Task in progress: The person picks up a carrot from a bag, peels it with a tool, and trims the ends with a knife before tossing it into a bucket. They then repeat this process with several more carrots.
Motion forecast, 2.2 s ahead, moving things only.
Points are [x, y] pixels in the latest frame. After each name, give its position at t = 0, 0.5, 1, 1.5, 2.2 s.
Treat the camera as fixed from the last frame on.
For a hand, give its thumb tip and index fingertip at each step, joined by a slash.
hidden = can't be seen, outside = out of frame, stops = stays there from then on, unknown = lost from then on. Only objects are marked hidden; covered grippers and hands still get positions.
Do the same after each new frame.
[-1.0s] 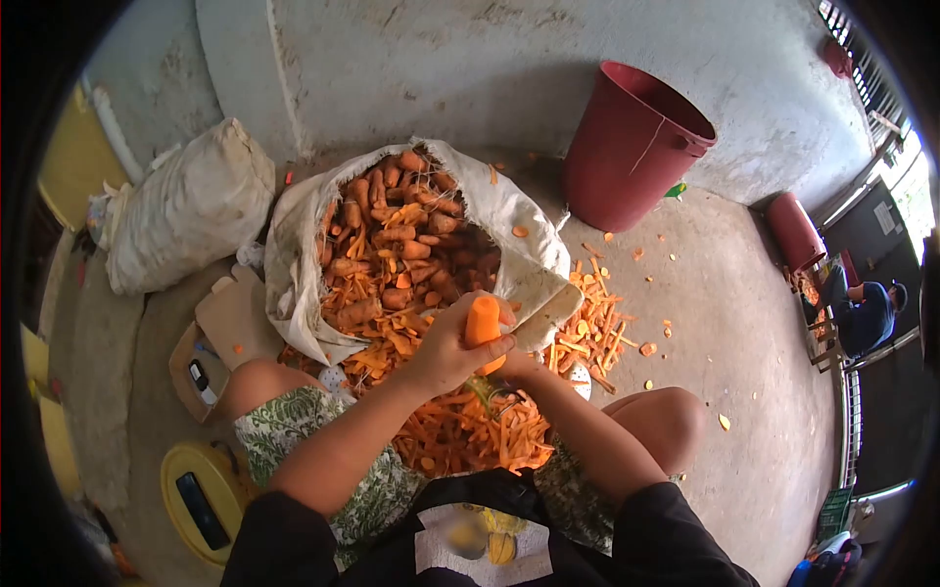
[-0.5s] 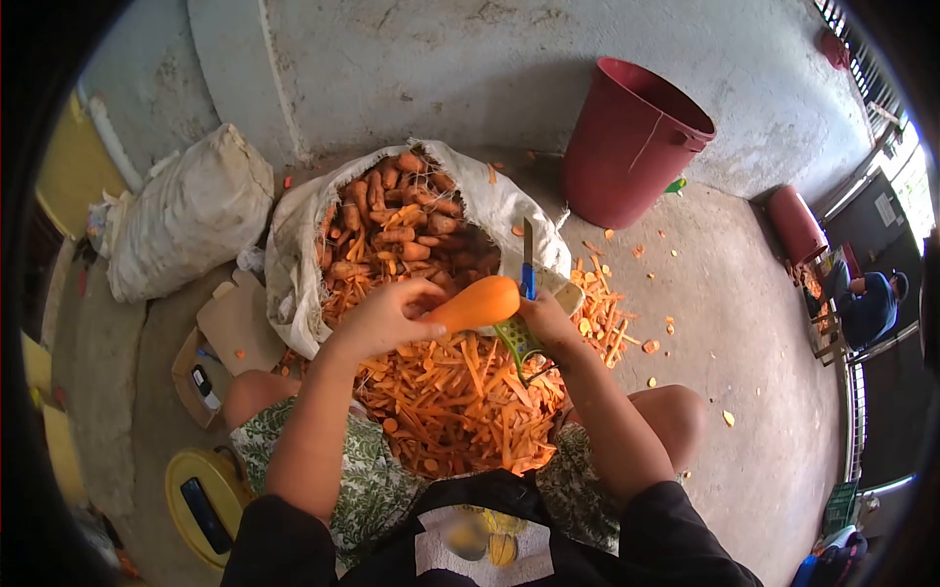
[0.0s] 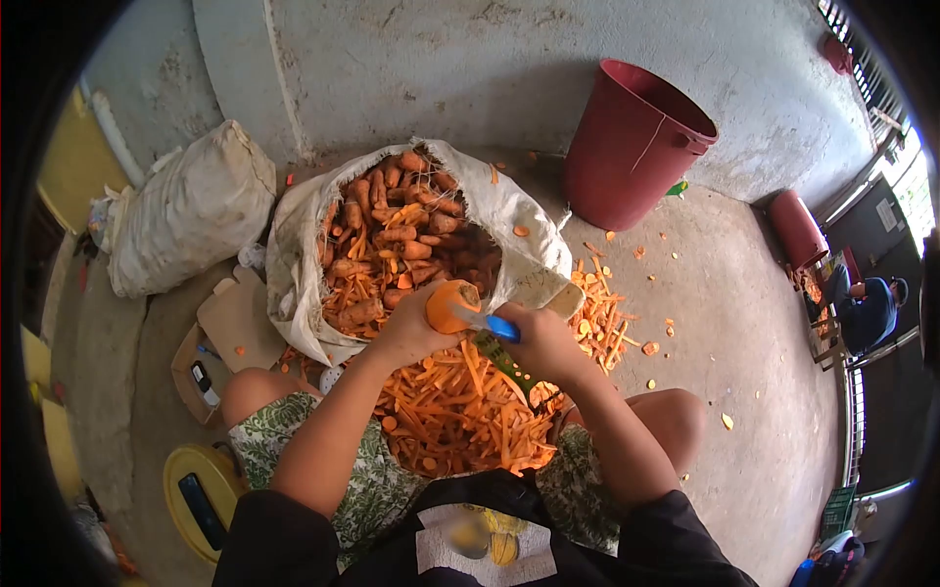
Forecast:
peeled carrot: [451, 307] [512, 431] [461, 319] [554, 214] [667, 90]
blue-handled knife: [488, 323] [534, 291] [552, 267] [494, 330] [700, 145]
green peeler with grater: [508, 365] [533, 324] [523, 340] [487, 387] [678, 201]
left hand: [464, 338]/[466, 294] [490, 432]/[522, 398] [464, 351]/[467, 316] [464, 404]/[466, 368] [432, 360]/[422, 336]
right hand: [502, 331]/[504, 321] [533, 307]/[532, 304] [513, 291]/[500, 293] [469, 356]/[469, 360] [676, 156]/[670, 150]

